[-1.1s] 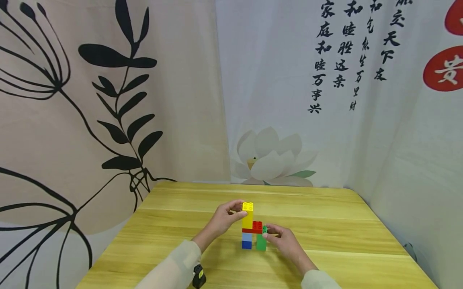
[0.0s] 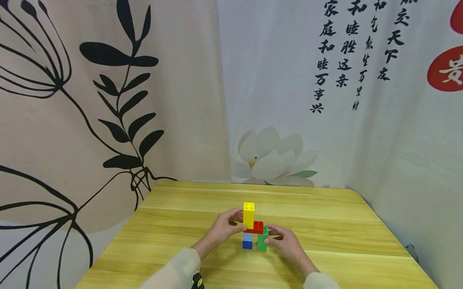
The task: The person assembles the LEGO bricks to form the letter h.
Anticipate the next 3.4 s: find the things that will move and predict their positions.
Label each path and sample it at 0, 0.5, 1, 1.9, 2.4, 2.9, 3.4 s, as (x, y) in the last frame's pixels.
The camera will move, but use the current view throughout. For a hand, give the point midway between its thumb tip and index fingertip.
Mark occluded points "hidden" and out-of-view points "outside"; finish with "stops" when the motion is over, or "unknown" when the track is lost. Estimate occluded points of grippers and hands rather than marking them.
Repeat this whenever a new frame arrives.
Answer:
left hand: (242, 217) (240, 214) (239, 213) (238, 216) (237, 219) (236, 221) (237, 224)

